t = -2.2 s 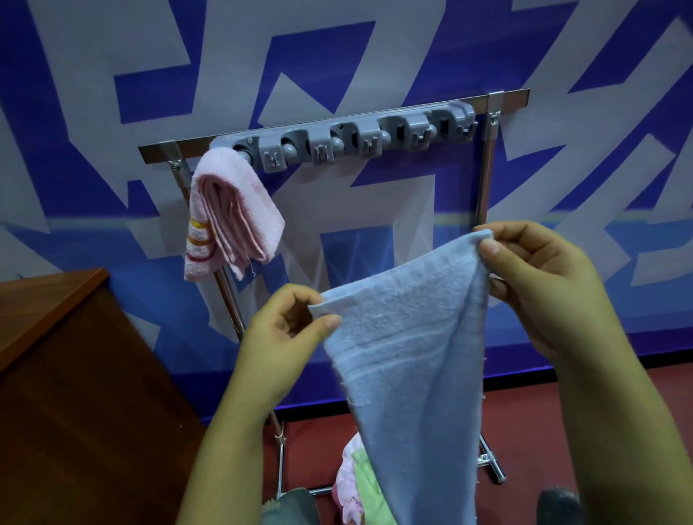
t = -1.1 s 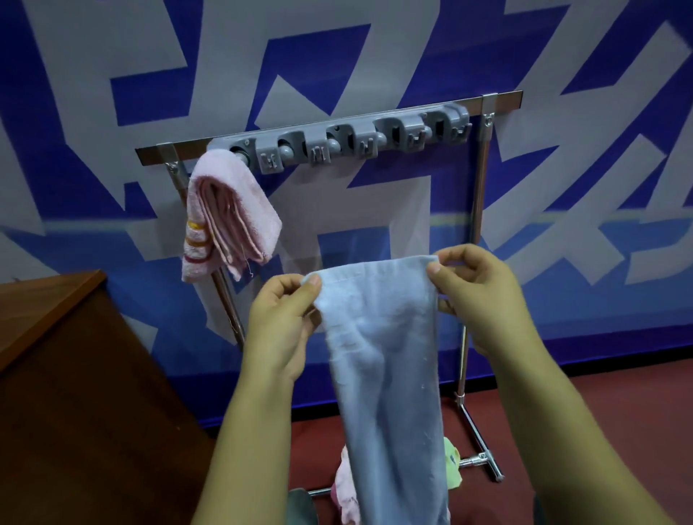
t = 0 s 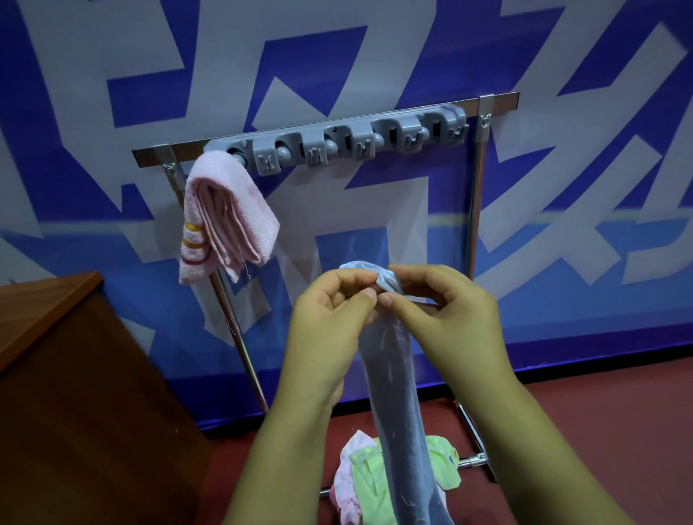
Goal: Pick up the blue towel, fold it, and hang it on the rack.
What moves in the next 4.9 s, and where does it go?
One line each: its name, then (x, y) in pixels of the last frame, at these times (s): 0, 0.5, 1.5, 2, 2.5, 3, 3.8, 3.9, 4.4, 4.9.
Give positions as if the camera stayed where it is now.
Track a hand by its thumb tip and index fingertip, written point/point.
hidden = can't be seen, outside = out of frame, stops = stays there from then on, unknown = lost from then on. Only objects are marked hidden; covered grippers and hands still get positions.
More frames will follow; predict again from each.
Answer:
light blue towel: (397, 401) (394, 396) (378, 384) (381, 379) (376, 360) (373, 347) (383, 338) (383, 336) (362, 369) (385, 384)
left hand: (373, 291)/(383, 278) (364, 309)/(359, 286) (375, 270)/(375, 248) (374, 242)/(373, 233) (353, 217)/(354, 208) (353, 190)/(355, 180) (340, 172)/(341, 162) (346, 171)/(345, 161) (339, 222)/(321, 215) (340, 299)/(335, 289)
right hand: (383, 293)/(385, 270) (405, 281)/(402, 265) (395, 252)/(389, 236) (401, 347)/(392, 340) (404, 333)/(417, 333) (394, 350)/(395, 355) (411, 354)/(381, 354) (405, 361)/(376, 363) (394, 344)/(365, 310) (382, 320)/(377, 272)

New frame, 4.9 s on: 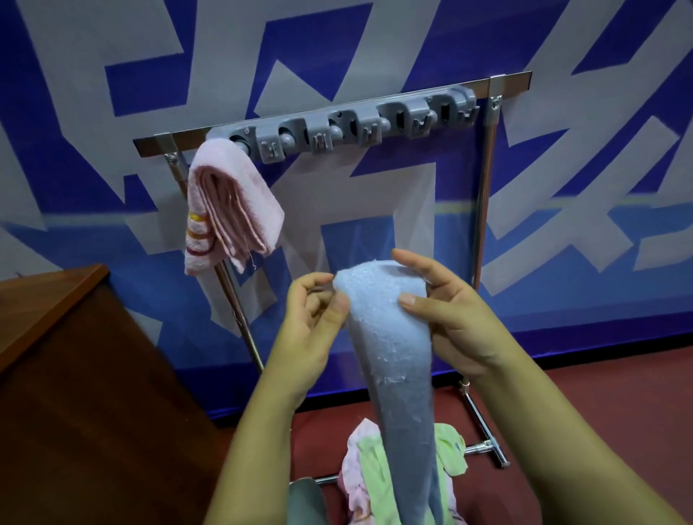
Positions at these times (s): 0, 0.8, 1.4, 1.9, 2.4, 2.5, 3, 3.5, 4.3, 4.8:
light blue towel: (396, 373) (390, 374) (396, 352) (392, 358) (399, 344) (397, 343) (393, 321) (395, 308) (354, 308) (326, 253)
left hand: (349, 288)/(344, 278) (377, 275)/(378, 248) (360, 269)/(351, 226) (372, 252)/(365, 215) (365, 267)/(349, 213) (357, 262)/(341, 210) (359, 224)/(348, 181) (363, 200)/(354, 156) (327, 196)/(317, 167) (345, 165)/(273, 122)
right hand: (393, 309)/(388, 259) (461, 249)/(419, 227) (406, 279)/(394, 242) (402, 267)/(408, 198) (388, 260)/(375, 223) (388, 253)/(372, 215) (400, 228)/(375, 183) (410, 217)/(392, 169) (356, 220)/(337, 212) (308, 115)/(289, 108)

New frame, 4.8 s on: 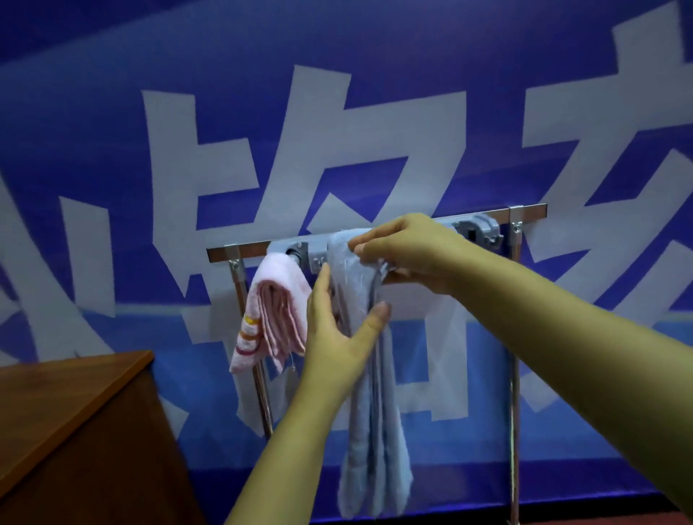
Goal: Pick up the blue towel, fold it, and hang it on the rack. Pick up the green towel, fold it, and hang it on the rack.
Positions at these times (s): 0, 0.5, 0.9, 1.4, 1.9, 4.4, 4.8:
light blue towel: (371, 373) (300, 246) (297, 229) (314, 279) (327, 277) hidden hidden
left hand: (394, 301)/(332, 257) (316, 270)/(284, 231) (307, 273)/(277, 226) (311, 271)/(328, 245) (298, 277)/(331, 256) outside outside
right hand: (362, 255)/(347, 248) (298, 210)/(284, 202) (303, 201)/(284, 193) (371, 208)/(362, 199) (384, 292)/(365, 268) outside outside

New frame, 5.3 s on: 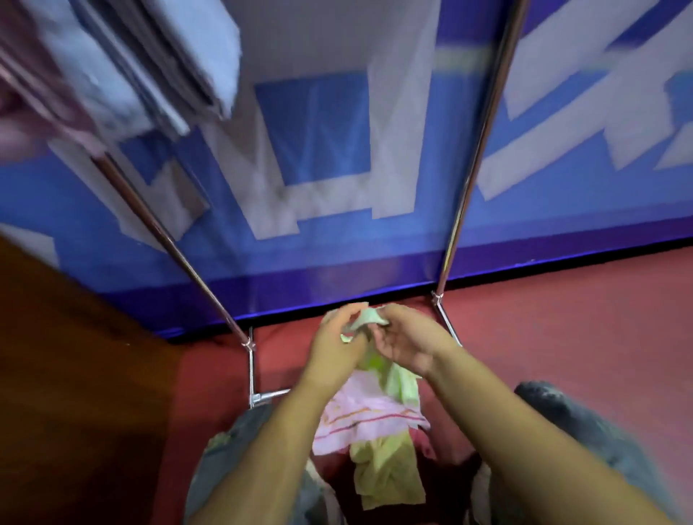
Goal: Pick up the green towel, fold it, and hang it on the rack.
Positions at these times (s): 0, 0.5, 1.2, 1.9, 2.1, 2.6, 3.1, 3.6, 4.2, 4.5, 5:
light green towel: (384, 357) (410, 347) (328, 313) (401, 300) (386, 336) (369, 425) (392, 452) (416, 479) (395, 377) (378, 418) (454, 413)
left hand: (366, 336)/(371, 309) (268, 131)/(282, 105) unknown
right hand: (375, 313)/(374, 310) (387, 156)/(390, 132) (556, 115)/(540, 106) outside (631, 23)/(601, 47) (374, 133)/(371, 161) (368, 155)/(342, 150) (384, 123)/(380, 116) (502, 7)/(511, 30) outside outside

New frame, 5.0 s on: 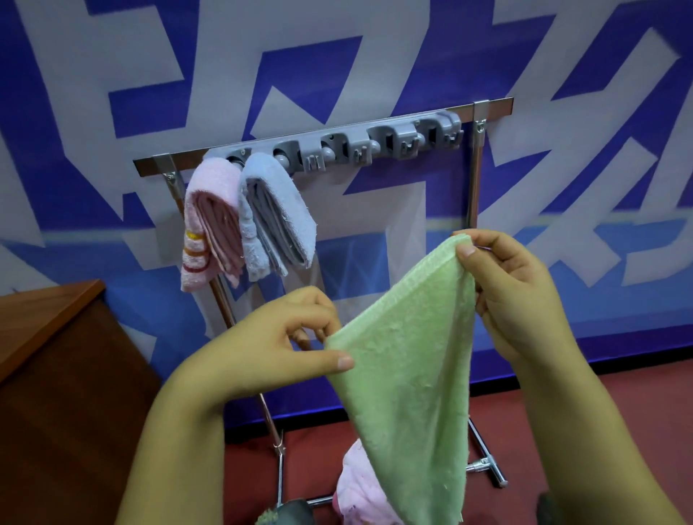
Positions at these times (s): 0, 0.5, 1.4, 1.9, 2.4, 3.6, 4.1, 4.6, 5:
light green towel: (414, 379) (409, 375) (405, 368) (378, 369) (404, 397) (395, 406) (404, 383) (393, 381) (382, 397)
left hand: (355, 367)/(346, 359) (337, 330)/(319, 337) (307, 280)/(312, 251) (280, 266)/(284, 269) (350, 280)/(345, 288) (377, 324)/(400, 284) (360, 321)/(353, 315) (363, 273)/(355, 254) (354, 258)/(354, 216)
right hand: (457, 242)/(450, 239) (461, 242)/(455, 236) (472, 241)/(468, 232) (478, 247)/(471, 239) (417, 274)/(413, 275) (390, 294)/(385, 273) (408, 287)/(399, 271) (425, 260)/(419, 244) (379, 265)/(376, 252)

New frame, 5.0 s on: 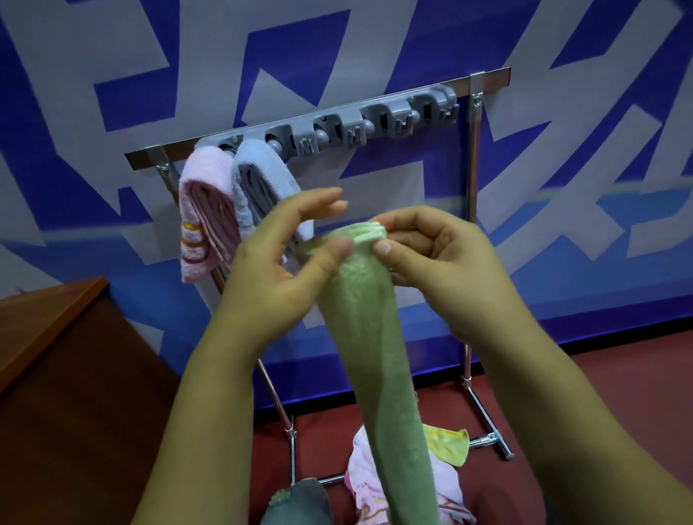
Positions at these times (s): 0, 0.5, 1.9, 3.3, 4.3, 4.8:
light green towel: (382, 373) (402, 376) (367, 291) (389, 400) (367, 387) (373, 356)
left hand: (348, 237)/(346, 195) (381, 249)/(385, 219) (332, 92)/(325, 71) (334, 259)/(327, 245) (341, 299)/(349, 278) (351, 321)/(321, 250)
right hand: (375, 244)/(371, 230) (392, 239)/(387, 222) (391, 350)/(395, 352) (428, 333)/(385, 315) (396, 295)/(380, 253) (376, 284)/(363, 242)

